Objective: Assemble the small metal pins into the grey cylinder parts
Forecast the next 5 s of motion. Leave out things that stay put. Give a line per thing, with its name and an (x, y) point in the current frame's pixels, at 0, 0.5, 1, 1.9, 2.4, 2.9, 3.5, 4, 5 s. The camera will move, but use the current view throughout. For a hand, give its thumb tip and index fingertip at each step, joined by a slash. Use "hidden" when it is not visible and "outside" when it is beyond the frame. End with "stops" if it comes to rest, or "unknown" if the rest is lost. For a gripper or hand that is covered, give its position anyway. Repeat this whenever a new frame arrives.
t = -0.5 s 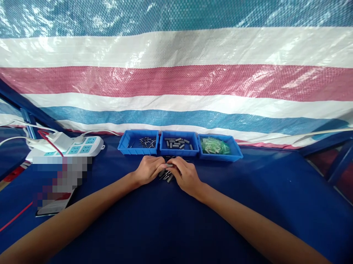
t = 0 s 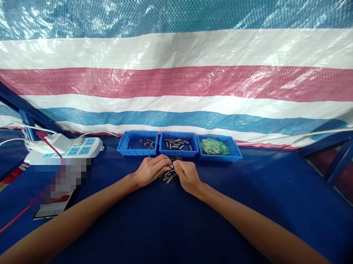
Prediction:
grey cylinder part: (171, 166) (167, 167) (169, 164) (166, 160) (167, 164) (168, 162) (162, 161) stops
left hand: (169, 167)/(171, 163) (164, 167)/(161, 170) (166, 165)/(166, 166) (162, 160)/(162, 165) (162, 160)/(161, 168) (168, 167)/(167, 159) (165, 163)/(164, 159) (164, 163)/(167, 157) (159, 161)/(167, 159)
right hand: (175, 162)/(177, 174) (168, 169)/(167, 168) (176, 163)/(173, 169) (176, 163)/(172, 164) (170, 167)/(168, 164) (174, 163)/(171, 164) (174, 159)/(173, 167) stops

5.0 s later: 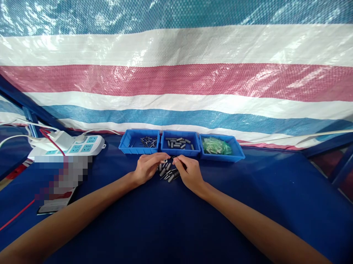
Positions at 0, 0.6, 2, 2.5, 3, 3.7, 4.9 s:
left hand: (160, 160)/(169, 158) (162, 160)/(166, 159) (165, 162)/(170, 157) (165, 162)/(168, 154) (165, 162)/(167, 156) (164, 161)/(167, 155) (167, 162)/(164, 165)
right hand: (175, 158)/(173, 166) (171, 165)/(169, 160) (176, 161)/(174, 168) (175, 162)/(171, 156) (173, 164)/(171, 160) (173, 164)/(170, 164) (171, 166)/(168, 162)

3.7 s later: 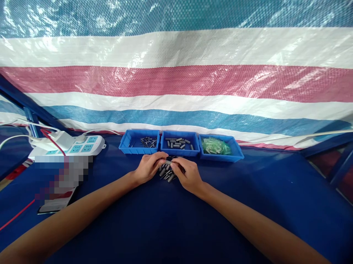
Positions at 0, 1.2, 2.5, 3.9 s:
left hand: (164, 162)/(167, 155) (167, 162)/(164, 165) (165, 161)/(170, 155) (166, 163)/(168, 160)

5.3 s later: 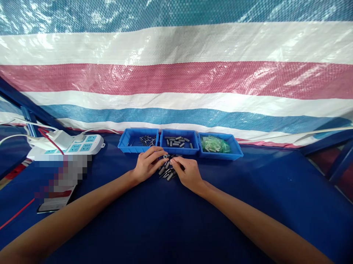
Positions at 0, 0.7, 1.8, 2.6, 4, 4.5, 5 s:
grey cylinder part: (165, 156) (166, 158) (170, 161) (172, 159) (175, 156) (192, 137) hidden
right hand: (172, 161)/(170, 165) (172, 161)/(171, 165) (174, 160)/(174, 170) (176, 159)/(172, 164) (180, 157)/(176, 161) (193, 138)/(189, 142) (177, 158)/(177, 162)

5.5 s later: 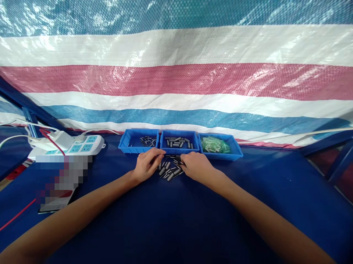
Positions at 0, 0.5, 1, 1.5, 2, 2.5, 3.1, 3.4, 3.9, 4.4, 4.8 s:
small metal pin: (167, 154) (168, 154) (169, 158) (169, 161) (168, 159) stops
left hand: (161, 156)/(165, 153) (165, 157)/(168, 152) (166, 158)/(164, 162) (166, 162)/(167, 159) (163, 161)/(163, 163) (165, 162)/(168, 160) (165, 162)/(165, 159) (167, 161)/(166, 157) (167, 160)/(163, 160) (165, 161)/(168, 158) (162, 159)/(167, 156)
right hand: (183, 164)/(185, 164) (179, 158)/(179, 160) (172, 161)/(170, 166) (171, 162)/(175, 172) (172, 161)/(176, 172) (172, 161)/(177, 172) (172, 163)/(169, 163) (175, 161)/(172, 164) (173, 163)/(170, 165) (171, 162)/(175, 170) (172, 161)/(176, 171)

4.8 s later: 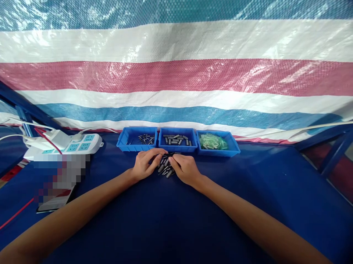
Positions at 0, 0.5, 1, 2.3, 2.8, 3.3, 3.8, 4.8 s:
small metal pin: (167, 155) (167, 153) (167, 156) (159, 150) (167, 153) (169, 159) hidden hidden
left hand: (160, 156)/(165, 153) (162, 155)/(166, 151) (163, 158)/(166, 152) (156, 153)/(158, 146) (160, 157)/(165, 151) (167, 162)/(167, 158) (156, 151)/(157, 157) (150, 158)/(146, 156)
right hand: (171, 158)/(175, 167) (172, 158)/(170, 161) (170, 162)/(167, 158) (173, 159)/(177, 169) (173, 159)/(170, 154) (174, 160)/(175, 168) (172, 162)/(178, 172) (172, 159)/(174, 165)

